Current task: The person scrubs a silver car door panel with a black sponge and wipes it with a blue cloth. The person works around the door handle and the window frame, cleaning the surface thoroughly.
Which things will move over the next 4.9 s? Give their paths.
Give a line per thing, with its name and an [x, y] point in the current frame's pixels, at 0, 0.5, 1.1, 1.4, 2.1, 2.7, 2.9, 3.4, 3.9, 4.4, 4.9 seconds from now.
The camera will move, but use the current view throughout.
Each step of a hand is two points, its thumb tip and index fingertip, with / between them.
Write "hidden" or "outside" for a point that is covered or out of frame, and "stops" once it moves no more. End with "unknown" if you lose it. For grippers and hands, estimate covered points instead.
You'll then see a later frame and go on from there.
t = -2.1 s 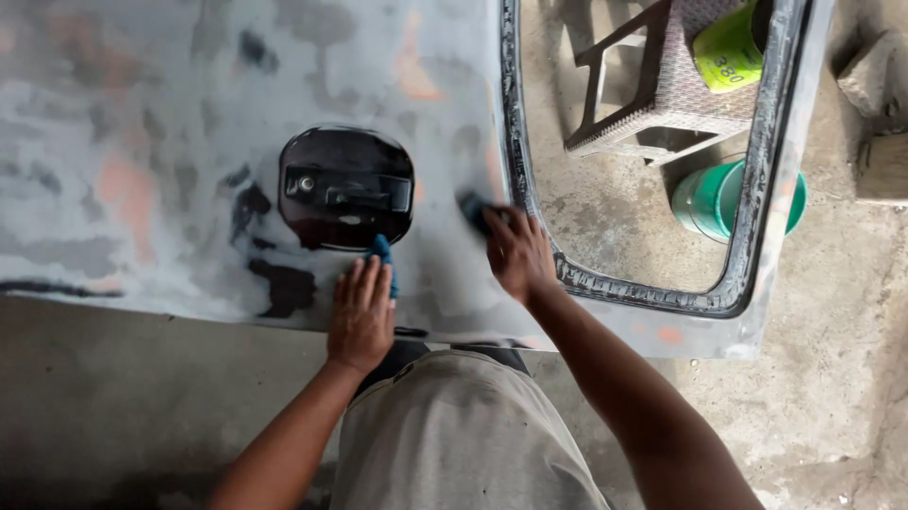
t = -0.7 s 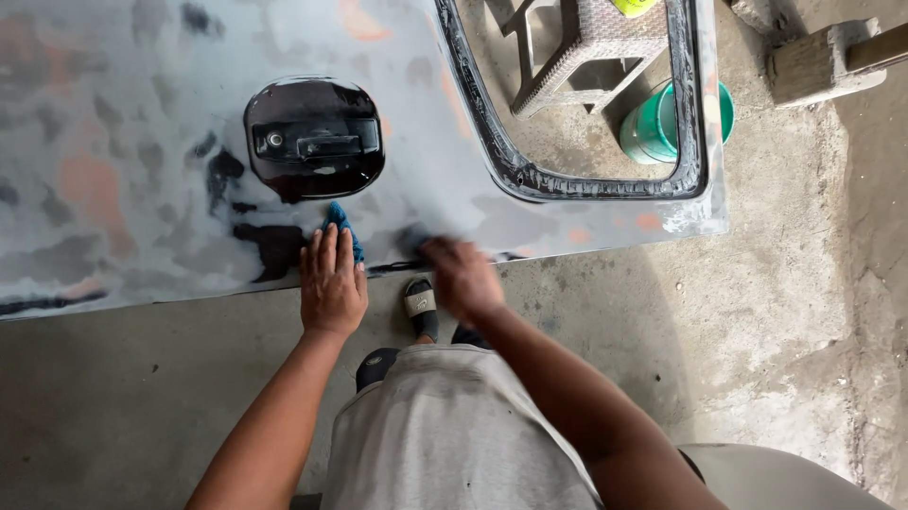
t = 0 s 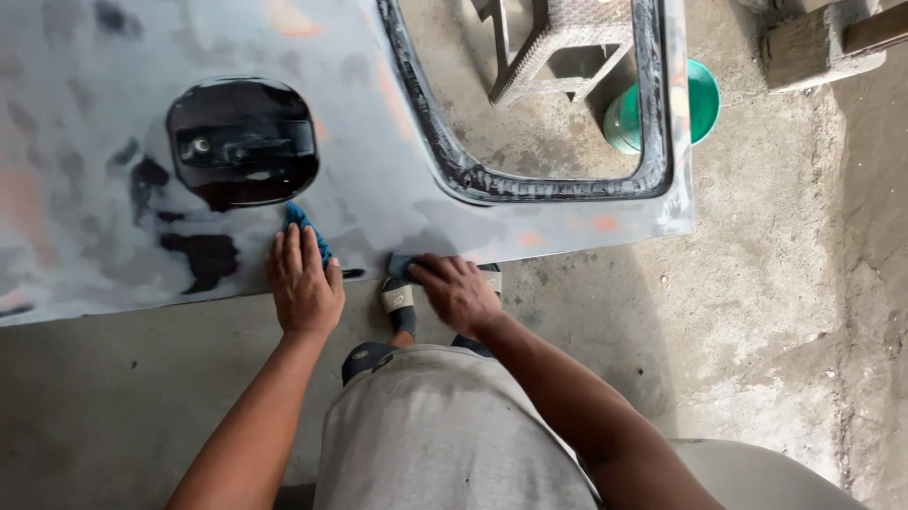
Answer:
black sanding sponge: [407, 268] [518, 231] [559, 218] [563, 215] [584, 210] [504, 237] [648, 218] [502, 261] [654, 210] stops
blue cloth: [305, 235] [432, 221] [436, 223] [434, 222] [434, 219] [436, 219] [437, 219] [432, 217] [606, 221] [477, 188] [482, 221]
left hand: [334, 258]/[306, 226] [454, 249]/[434, 215] [457, 253]/[437, 216] [455, 251]/[436, 216] [454, 249]/[436, 213] [456, 250]/[436, 215] [456, 250]/[438, 214] [452, 248]/[434, 213] [591, 248]/[611, 217] [497, 220]/[482, 189] [481, 250]/[490, 220]
right hand: [432, 289]/[414, 267] [536, 258]/[528, 229] [569, 235]/[567, 213] [576, 234]/[570, 211] [589, 229]/[585, 206] [532, 259]/[514, 232] [642, 227]/[650, 214] [520, 287]/[506, 259] [645, 229]/[658, 206] stops

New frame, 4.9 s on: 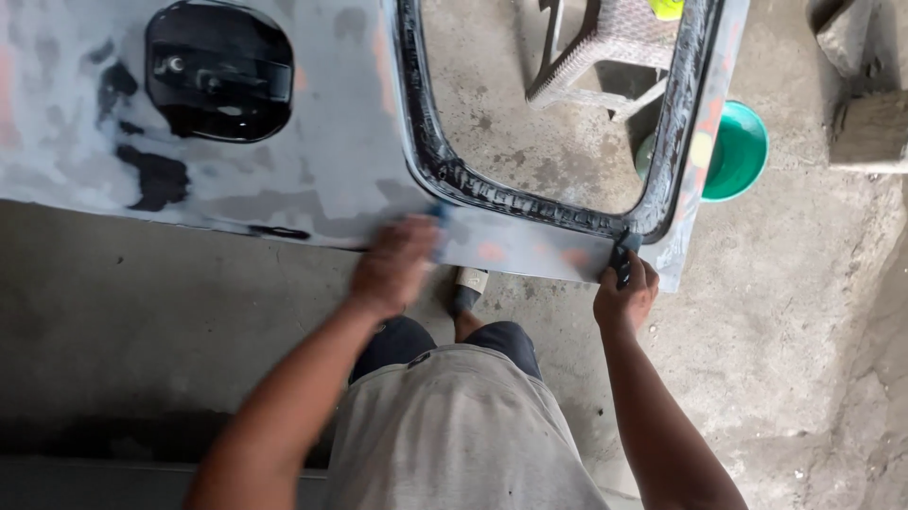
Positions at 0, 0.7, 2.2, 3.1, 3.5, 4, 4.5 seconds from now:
black sanding sponge: [624, 256] [538, 234] [371, 151] [297, 200] [188, 213] [257, 159] [345, 156]
blue cloth: [430, 229] [363, 197] [93, 160] [88, 157] [89, 158] [96, 158] [9, 126]
left hand: [423, 259]/[437, 231] [374, 246]/[389, 210] [143, 191]/[119, 151] [138, 190]/[113, 149] [138, 190]/[113, 150] [143, 188]/[115, 147] [57, 158]/[35, 118]
right hand: [609, 272]/[629, 253] [527, 252]/[546, 230] [365, 172]/[375, 145] [294, 213]/[305, 204] [214, 244]/[197, 214] [261, 189]/[254, 157] [338, 185]/[347, 152]

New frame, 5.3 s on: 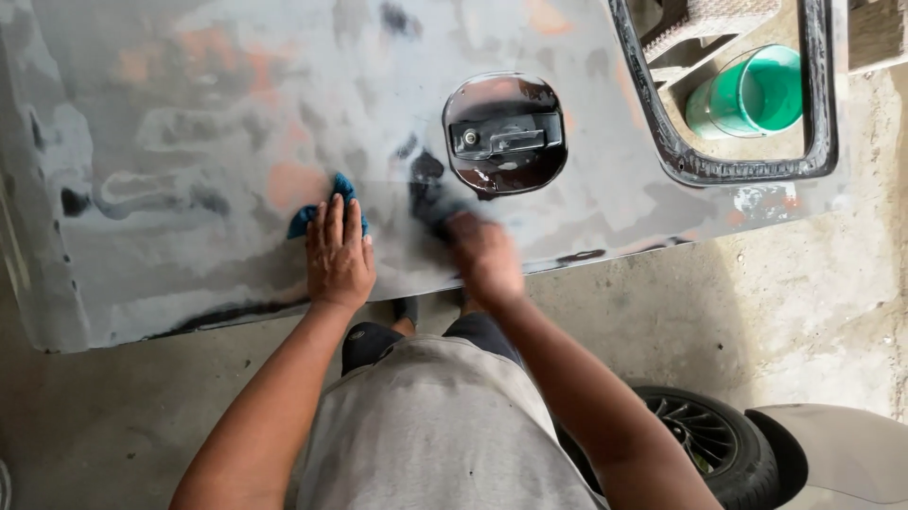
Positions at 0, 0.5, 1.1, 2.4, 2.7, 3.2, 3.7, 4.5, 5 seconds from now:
black sanding sponge: [448, 220] [552, 184] [577, 183] [600, 216] [410, 293] [483, 235] [554, 203] [472, 262] [394, 252]
right hand: [461, 249]/[454, 218] [545, 197]/[550, 184] [573, 202]/[586, 181] [591, 240]/[594, 218] [446, 300]/[423, 283] [501, 258]/[491, 233] [552, 219]/[561, 196] [496, 280]/[483, 257] [429, 271]/[412, 251]

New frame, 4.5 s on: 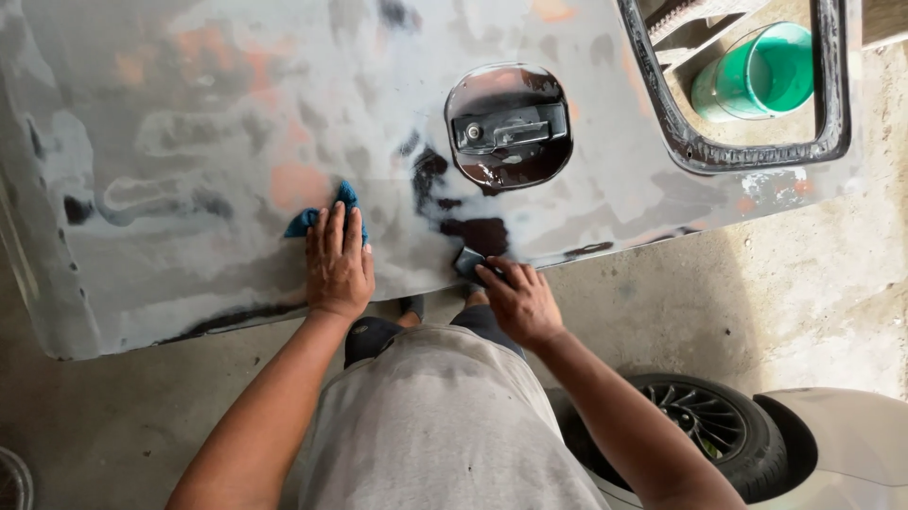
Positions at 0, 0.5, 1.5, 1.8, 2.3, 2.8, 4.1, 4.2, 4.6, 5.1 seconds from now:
black sanding sponge: [475, 266] [396, 256] [436, 184] [410, 186] [582, 88] [616, 97] [623, 92] [630, 87] [641, 92] [403, 103]
blue cloth: [328, 215] [330, 215] [332, 210] [328, 217] [416, 81] [436, 53] [310, 106] [348, 75] [586, 84] [291, 77]
left hand: [369, 246]/[356, 208] [369, 246]/[355, 207] [372, 244]/[358, 207] [375, 244]/[359, 208] [469, 122]/[448, 74] [460, 95]/[463, 71] [345, 115]/[314, 89] [390, 94]/[364, 58] [596, 122]/[620, 96] [329, 84]/[294, 60]
right hand: [499, 284]/[486, 261] [432, 276]/[414, 255] [458, 217]/[440, 186] [448, 216]/[414, 186] [582, 112]/[588, 86] [609, 124]/[621, 96] [614, 115]/[628, 91] [620, 110]/[636, 87] [633, 114]/[649, 94] [443, 125]/[436, 90]

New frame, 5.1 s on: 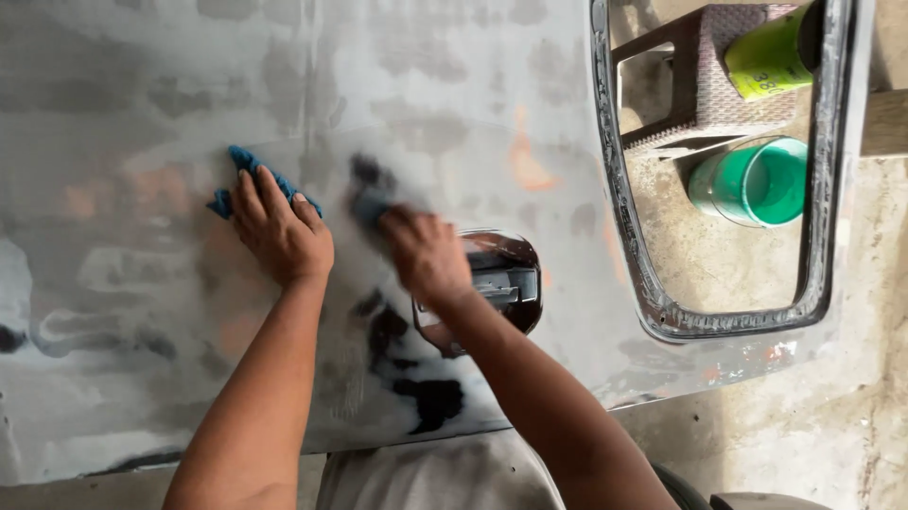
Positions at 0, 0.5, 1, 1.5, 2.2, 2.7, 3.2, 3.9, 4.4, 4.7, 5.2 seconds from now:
black sanding sponge: [377, 214] [448, 197] [596, 220] [624, 221] [562, 137] [519, 111] [574, 102] [422, 151] [400, 146] [579, 109] [535, 114]
blue cloth: [255, 188] [265, 184] [413, 102] [501, 153] [265, 147] [261, 140] stops
left hand: [297, 194]/[260, 169] [315, 194]/[277, 165] [463, 140]/[450, 96] [513, 189]/[528, 181] [323, 169]/[282, 134] [319, 164]/[278, 127] stops
right hand: [419, 237]/[414, 202] [467, 236]/[465, 204] [591, 245]/[603, 219] [615, 245]/[631, 222] [554, 160]/[565, 141] [521, 141]/[536, 112] [574, 126]/[584, 108] [438, 187]/[432, 162] [425, 184]/[408, 156] [566, 132]/[573, 117] [540, 145]/[551, 117]

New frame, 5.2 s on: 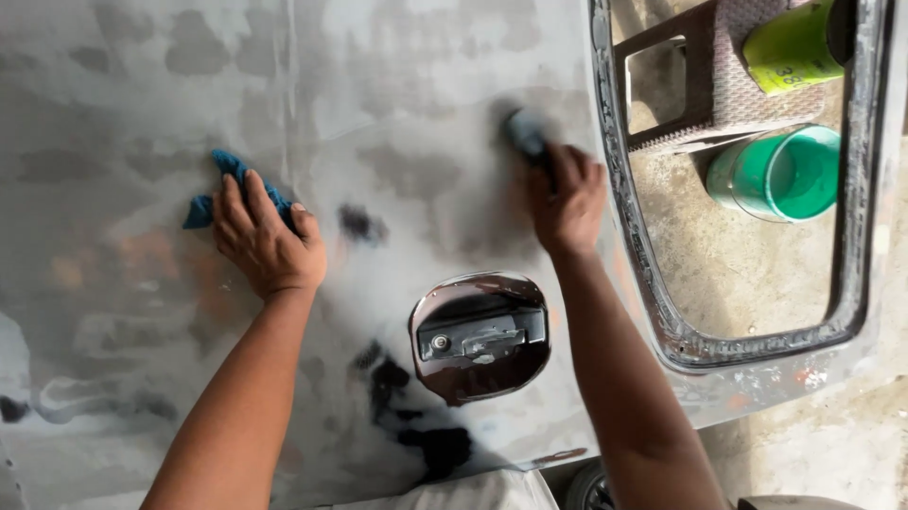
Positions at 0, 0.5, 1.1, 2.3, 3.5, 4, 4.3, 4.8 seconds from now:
black sanding sponge: [529, 142] [483, 210] [574, 188] [434, 247] [410, 230] [438, 246] [474, 265] [483, 250]
blue cloth: [234, 193] [237, 196] [233, 194] [288, 211] [536, 254] [493, 252] [574, 217] [569, 213]
left hand: [297, 205]/[249, 171] [299, 209]/[250, 174] [297, 206]/[247, 173] [293, 213]/[282, 194] [421, 255]/[403, 232] [435, 271]/[430, 241] [463, 290]/[471, 262] [473, 279]/[487, 255]
right hand: [537, 174]/[548, 143] [497, 241]/[498, 212] [566, 222]/[589, 195] [490, 302]/[512, 262] [615, 247]/[634, 206] [491, 273]/[499, 213] [557, 225]/[602, 182] [552, 228]/[596, 184]

